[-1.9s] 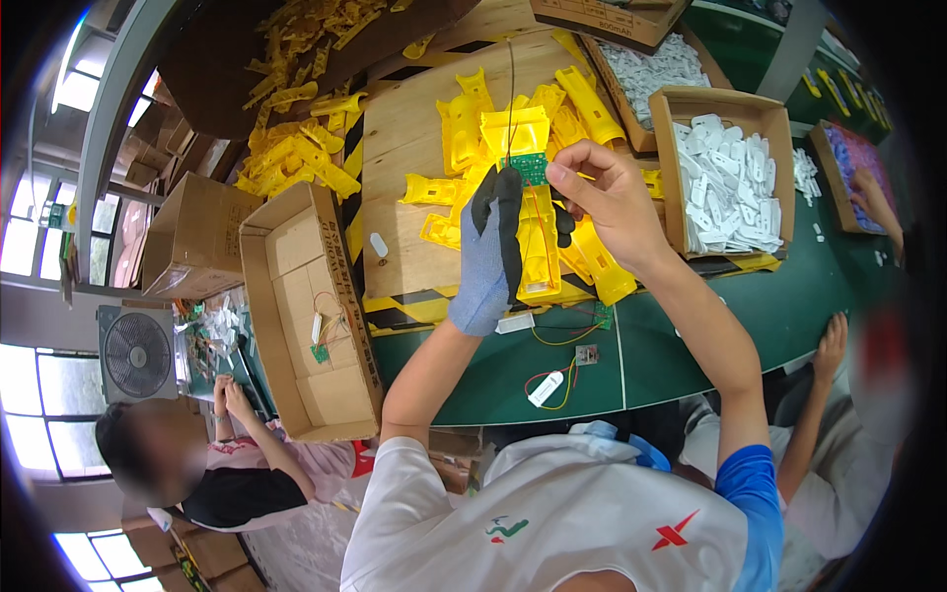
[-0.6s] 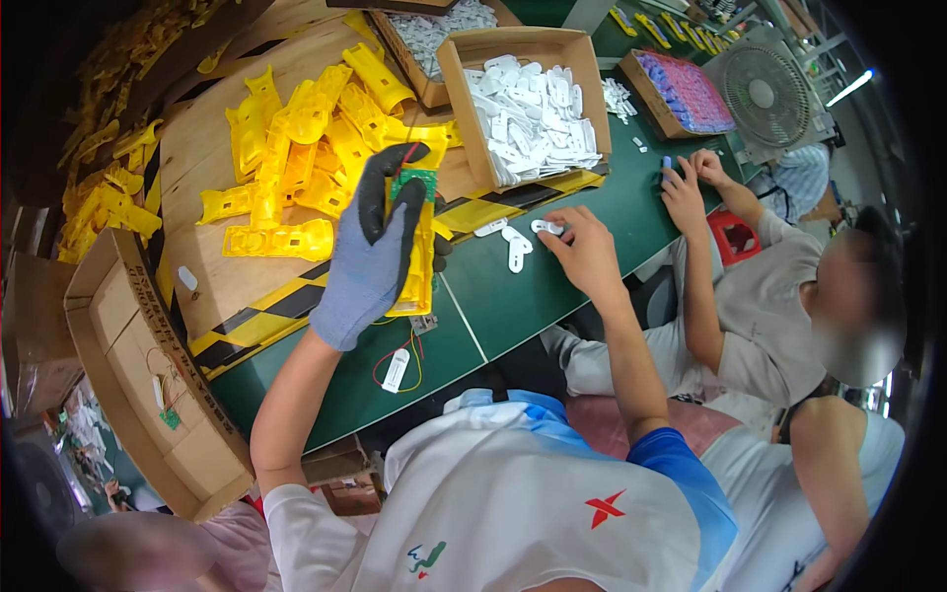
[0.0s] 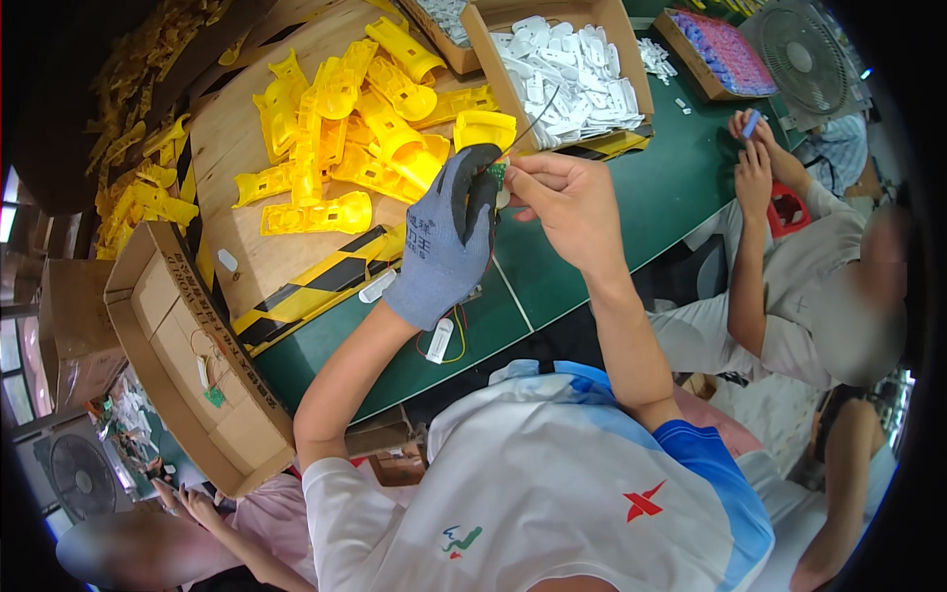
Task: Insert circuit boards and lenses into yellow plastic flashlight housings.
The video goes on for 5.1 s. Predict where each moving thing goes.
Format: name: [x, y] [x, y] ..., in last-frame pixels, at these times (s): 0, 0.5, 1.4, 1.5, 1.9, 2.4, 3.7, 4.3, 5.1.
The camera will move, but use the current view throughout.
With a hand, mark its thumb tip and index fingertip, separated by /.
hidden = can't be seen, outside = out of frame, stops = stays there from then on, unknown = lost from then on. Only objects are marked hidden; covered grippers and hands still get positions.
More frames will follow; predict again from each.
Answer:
yellow flashlight housing: [481, 185] [473, 188] [476, 194] [476, 194] [483, 207] [501, 209] hidden hidden hidden
yellow flashlight housing: hidden hidden hidden hidden hidden hidden [278, 133] [289, 123] [332, 164]
green circuit board with wired white battery: [380, 287] [380, 287] [380, 287] [380, 287] [380, 287] [380, 287] [494, 261] [454, 238] [453, 208]
left hand: [485, 194]/[488, 157] [477, 186]/[473, 152] [485, 191]/[478, 163] [487, 192]/[481, 165] [480, 191]/[479, 165] [490, 202]/[475, 157] [228, 134]/[281, 90] [303, 123]/[298, 98] [360, 162]/[351, 136]
right hand: [511, 172]/[505, 169] [504, 191]/[500, 158] [498, 203]/[496, 155] [500, 204]/[498, 158] [512, 207]/[509, 165] [500, 243]/[521, 163] [526, 265]/[520, 247] [456, 246]/[458, 234] [442, 187]/[427, 182]

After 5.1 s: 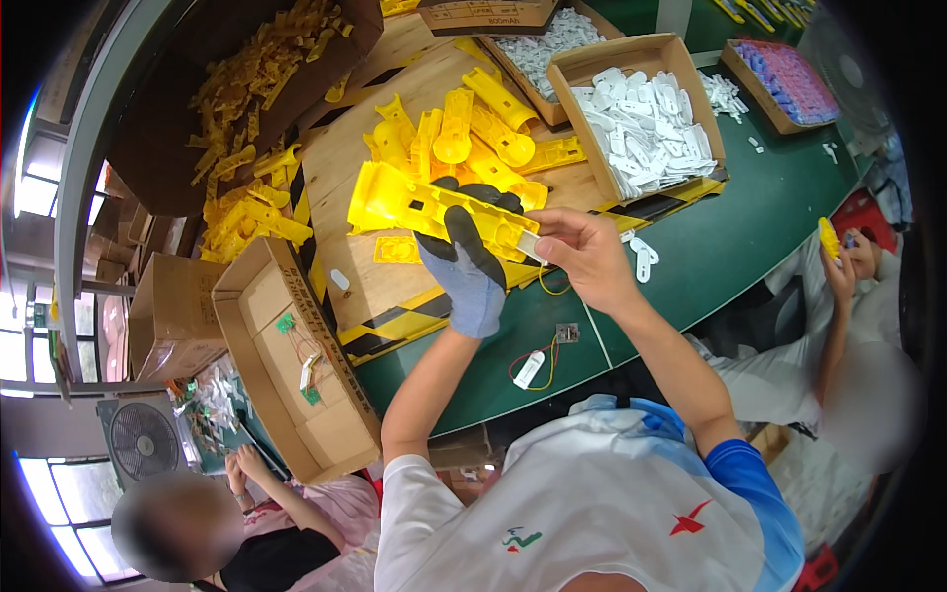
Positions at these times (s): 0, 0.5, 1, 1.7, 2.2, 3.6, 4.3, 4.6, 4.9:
yellow flashlight housing: [441, 212] [437, 239] [467, 212] [450, 183] [484, 190] [507, 207] [522, 213] [516, 213] [530, 223]
green circuit board with wired white battery: [542, 255] [528, 261] [543, 268] [543, 225] [492, 183] [494, 182] [516, 183] [512, 181] [530, 192]
left hand: [465, 212]/[456, 187] [445, 231]/[465, 194] [460, 201]/[477, 189] [449, 191]/[429, 166] [495, 188]/[483, 171] [476, 181]/[513, 185] [503, 212]/[503, 189] [501, 207]/[499, 185] [516, 213]/[522, 201]
right hand: [533, 234]/[521, 229] [516, 220]/[492, 228] [540, 230]/[521, 214] [563, 209]/[552, 211] [508, 167]/[519, 192] [529, 181]/[527, 169] [542, 187]/[538, 177] [638, 222]/[636, 213] [645, 268]/[652, 250]

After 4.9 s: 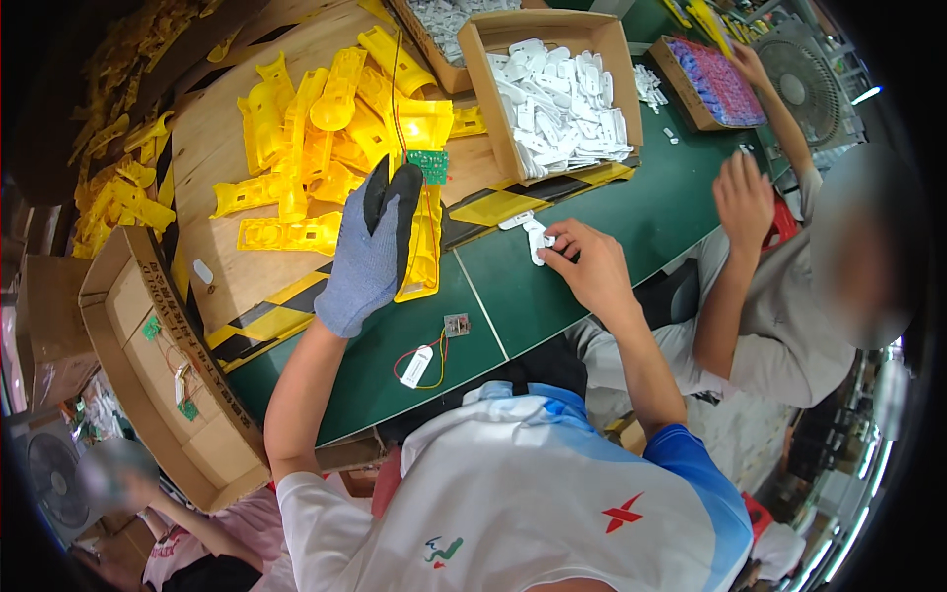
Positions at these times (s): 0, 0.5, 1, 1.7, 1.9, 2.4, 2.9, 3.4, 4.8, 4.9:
yellow flashlight housing: [422, 203] [424, 198] [424, 205] [419, 201] [420, 201] [420, 197] [483, 218] [656, 194] hidden hidden
green circuit board with wired white battery: [428, 167] [427, 165] [425, 166] [421, 173] [418, 170] [423, 170] [478, 211] [660, 193] hidden hidden
small white plastic plate: [539, 249] [530, 247] [459, 199] [440, 169] [438, 167] [431, 170] hidden hidden hidden hidden
yellow flashlight housing: hidden hidden hidden hidden hidden hidden hidden [345, 133] [291, 126] [293, 145]
green circuit board with wired white battery: [426, 357] [426, 357] [426, 357] [426, 357] [426, 357] [426, 357] [426, 357] [426, 357] [443, 301] [442, 283]
left hand: [407, 192]/[413, 177] [400, 174]/[416, 173] [412, 178]/[396, 110] [421, 183]/[411, 155] [420, 178]/[407, 150] [423, 190]/[412, 159] [485, 246]/[472, 185] [384, 178]/[382, 136] [231, 152]/[250, 104] [201, 168]/[238, 105]
right hand: [547, 254]/[556, 235] [520, 262]/[520, 238] [481, 164]/[467, 191] [445, 199]/[440, 143] [445, 200]/[439, 143] [441, 194]/[438, 148] [492, 255]/[499, 180] [650, 203]/[678, 184] [459, 309]/[483, 307] [466, 279]/[506, 277]

